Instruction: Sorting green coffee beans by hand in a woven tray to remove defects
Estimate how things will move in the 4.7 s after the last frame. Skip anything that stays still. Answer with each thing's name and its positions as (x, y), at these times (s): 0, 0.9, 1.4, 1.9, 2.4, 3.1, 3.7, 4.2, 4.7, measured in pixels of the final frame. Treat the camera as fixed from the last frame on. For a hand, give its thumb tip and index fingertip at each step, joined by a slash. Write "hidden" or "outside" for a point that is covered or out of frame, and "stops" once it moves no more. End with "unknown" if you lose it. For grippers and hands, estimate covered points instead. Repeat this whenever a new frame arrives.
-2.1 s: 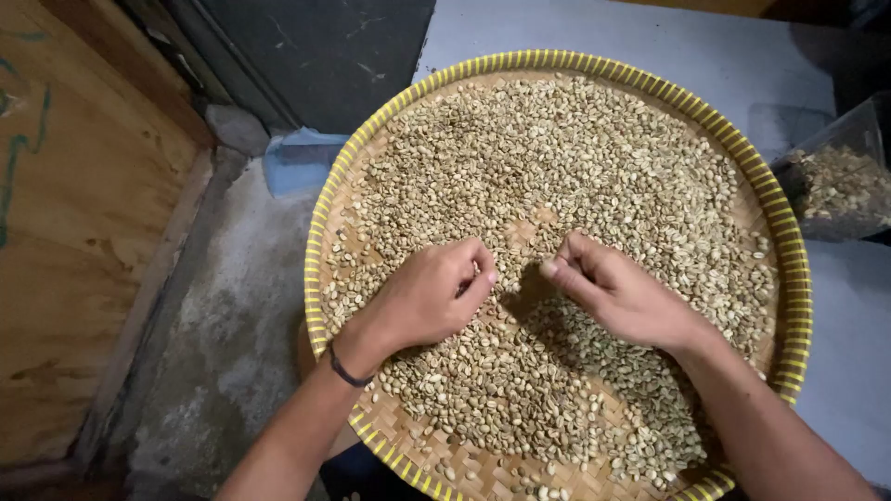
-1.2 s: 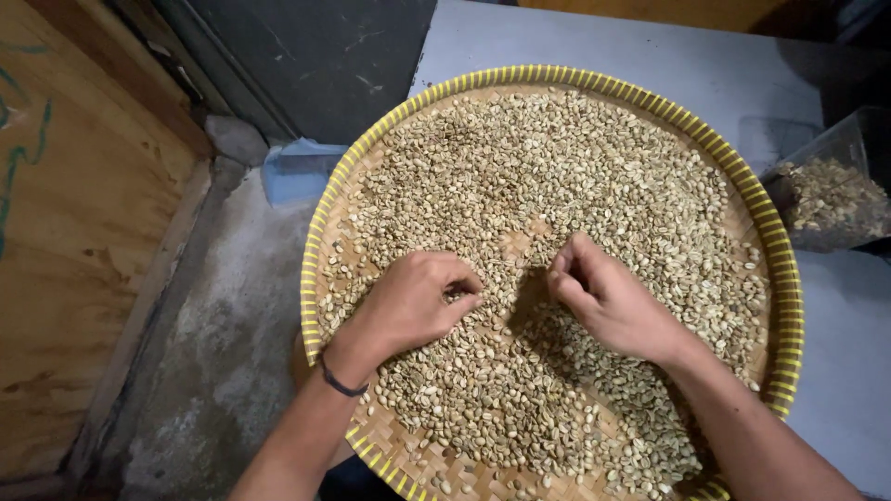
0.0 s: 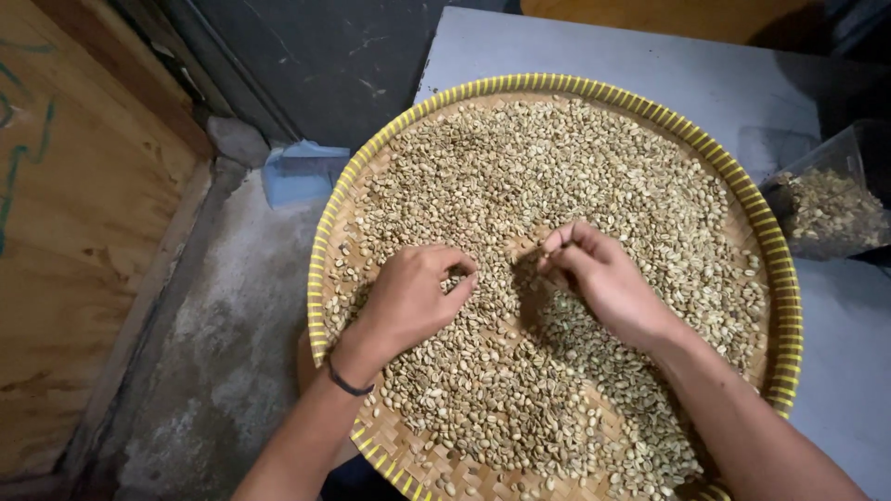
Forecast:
left hand: (469, 280)/(477, 277) (476, 276)/(488, 273) (477, 213)/(488, 231) (493, 227)/(490, 228) (543, 272)/(533, 270) (482, 191)/(485, 165) (473, 206)/(484, 205) (501, 237)/(513, 235) (488, 237)/(503, 236)
right hand: (557, 249)/(543, 256) (534, 247)/(537, 254) (520, 271)/(514, 262) (518, 273)/(523, 272) (589, 215)/(567, 213) (552, 248)/(543, 234) (556, 246)/(547, 233) (536, 247)/(523, 229) (541, 247)/(537, 235)

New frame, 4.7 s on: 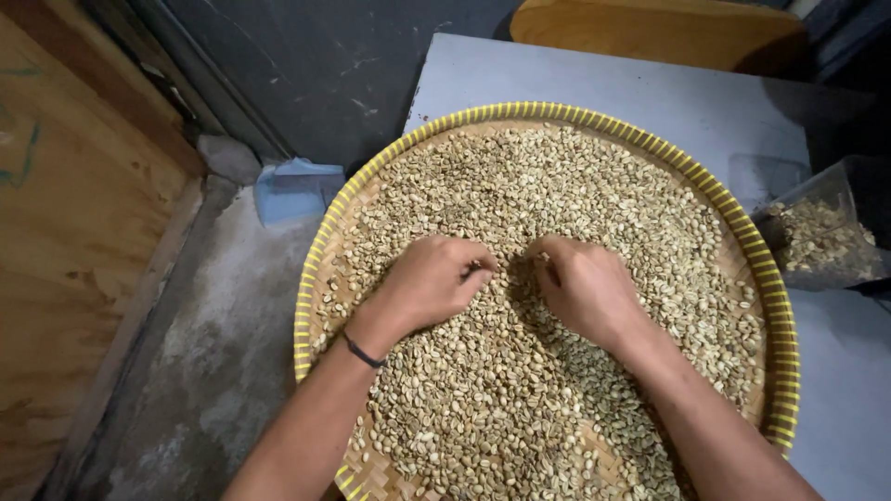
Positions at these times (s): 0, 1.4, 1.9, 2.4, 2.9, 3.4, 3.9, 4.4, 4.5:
left hand: (481, 271)/(496, 270) (472, 260)/(477, 259) (476, 292)/(475, 300) (473, 281)/(469, 279) (467, 271)/(472, 267) (477, 279)/(470, 281) (455, 215)/(460, 232) (459, 274)/(460, 271) (459, 273)/(452, 276)
right hand: (535, 279)/(531, 267) (508, 289)/(504, 278) (549, 254)/(549, 254) (508, 287)/(494, 277) (519, 294)/(516, 299) (546, 246)/(536, 229) (511, 281)/(509, 272) (559, 229)/(543, 247) (562, 213)/(559, 235)

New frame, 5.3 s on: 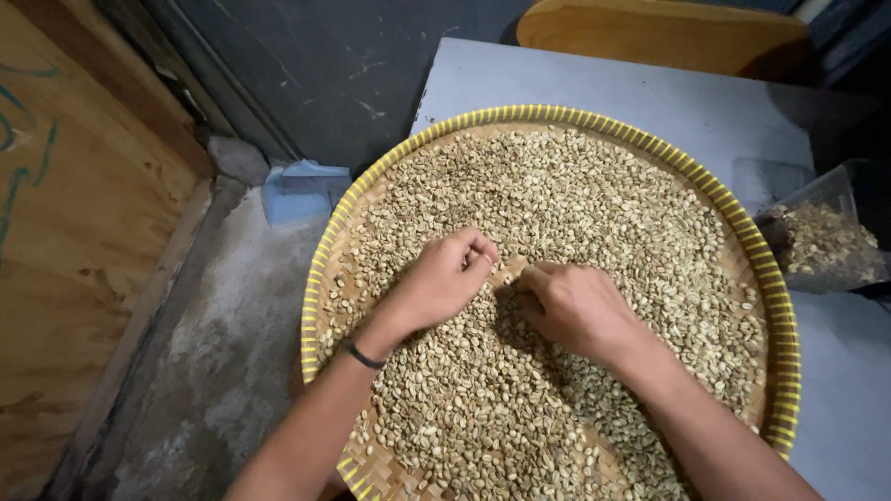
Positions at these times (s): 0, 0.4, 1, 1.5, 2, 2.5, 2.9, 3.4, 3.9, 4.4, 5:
left hand: (487, 266)/(495, 267) (501, 296)/(513, 283) (483, 273)/(483, 266) (499, 274)/(508, 271) (496, 262)/(486, 266) (484, 219)/(484, 222) (503, 251)/(506, 252) (492, 253)/(486, 256) (501, 250)/(503, 248) (504, 259)/(496, 263) (496, 232)/(501, 233)
right hand: (532, 312)/(530, 303) (550, 279)/(555, 273) (531, 267)/(519, 255) (581, 218)/(564, 227) (536, 261)/(530, 249) (565, 239)/(552, 235) (581, 237)/(565, 231) (559, 255)/(553, 248) (602, 226)/(588, 221) (540, 287)/(528, 280) (582, 235)/(568, 239)

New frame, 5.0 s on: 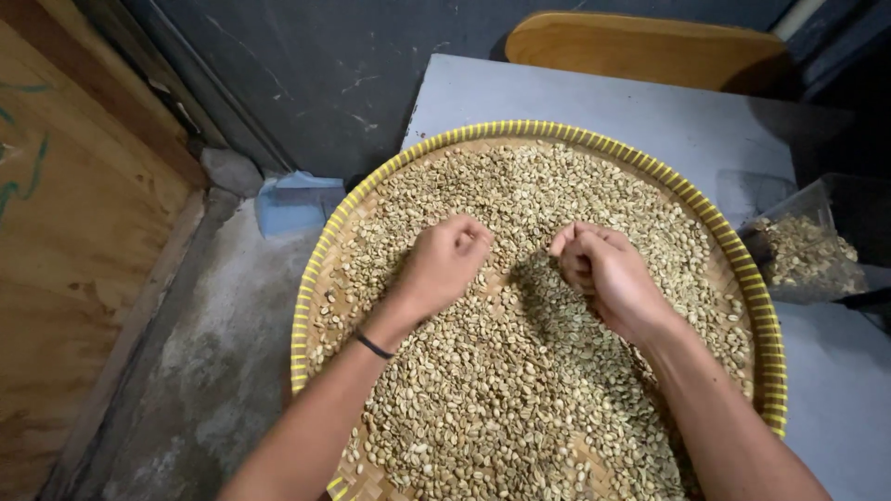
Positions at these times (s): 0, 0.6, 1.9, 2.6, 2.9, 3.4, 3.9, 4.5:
left hand: (484, 247)/(489, 247) (498, 261)/(494, 267) (485, 281)/(480, 287) (470, 269)/(477, 268) (478, 278)/(485, 280) (468, 231)/(468, 248) (486, 265)/(484, 267) (445, 248)/(455, 239)
right hand: (568, 249)/(555, 253) (538, 268)/(528, 242) (550, 272)/(539, 267) (545, 264)/(537, 265) (551, 267)/(528, 281) (512, 273)/(501, 264) (531, 260)/(526, 267) (503, 281)/(497, 270)

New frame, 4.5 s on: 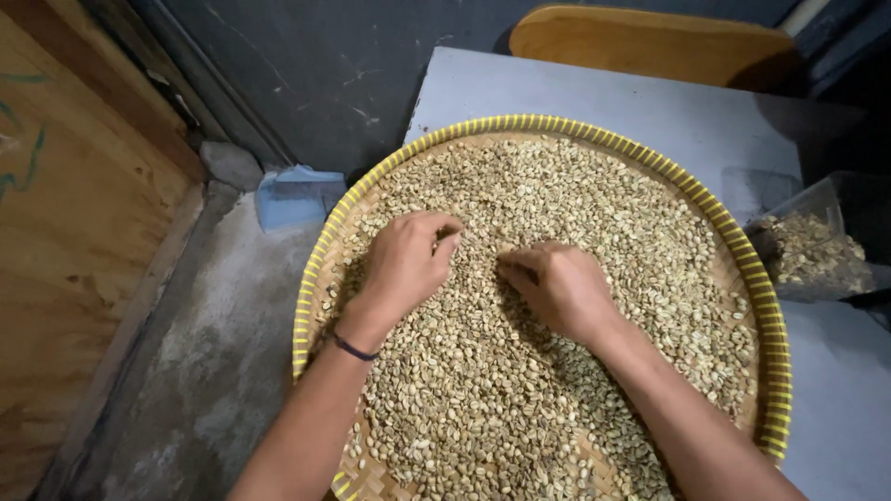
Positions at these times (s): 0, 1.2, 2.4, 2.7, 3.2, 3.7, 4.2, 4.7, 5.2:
left hand: (451, 242)/(462, 233) (489, 264)/(488, 260) (462, 215)/(468, 236) (462, 225)/(466, 248) (473, 264)/(486, 263) (477, 261)/(473, 270) (458, 215)/(462, 223) (478, 275)/(480, 272) (472, 230)/(485, 243)
right hand: (510, 276)/(504, 265) (540, 269)/(526, 255) (502, 273)/(491, 257) (504, 280)/(494, 264) (509, 278)/(508, 274) (511, 284)/(500, 277) (546, 243)/(544, 254) (561, 268)/(553, 261) (571, 278)/(579, 267)

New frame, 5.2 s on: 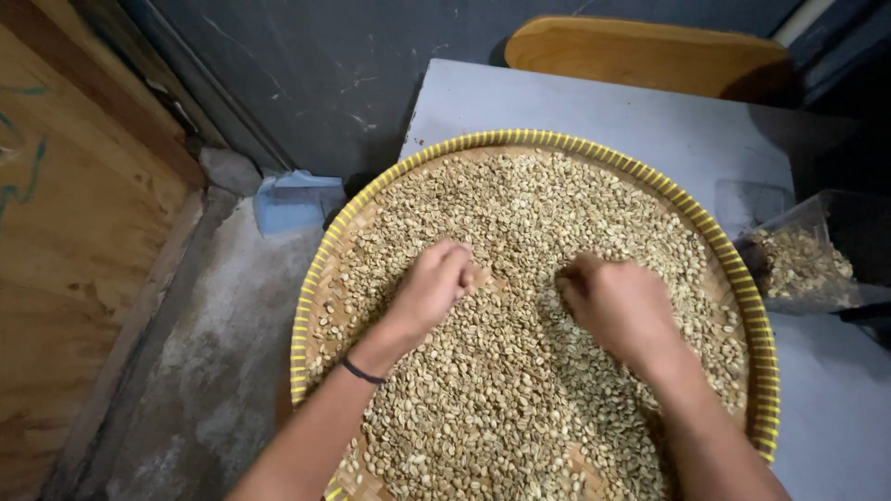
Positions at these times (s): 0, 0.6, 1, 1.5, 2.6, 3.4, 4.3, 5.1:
left hand: (464, 251)/(477, 263) (489, 283)/(495, 280) (496, 284)/(495, 283) (468, 284)/(474, 274) (489, 292)/(492, 297) (489, 328)/(495, 326) (472, 272)/(470, 292) (530, 264)/(572, 262)
right hand: (562, 297)/(569, 285) (546, 306)/(542, 300) (561, 285)/(557, 276) (573, 311)/(556, 306) (532, 310)/(520, 319) (558, 279)/(545, 292) (503, 314)/(505, 309) (559, 260)/(522, 266)

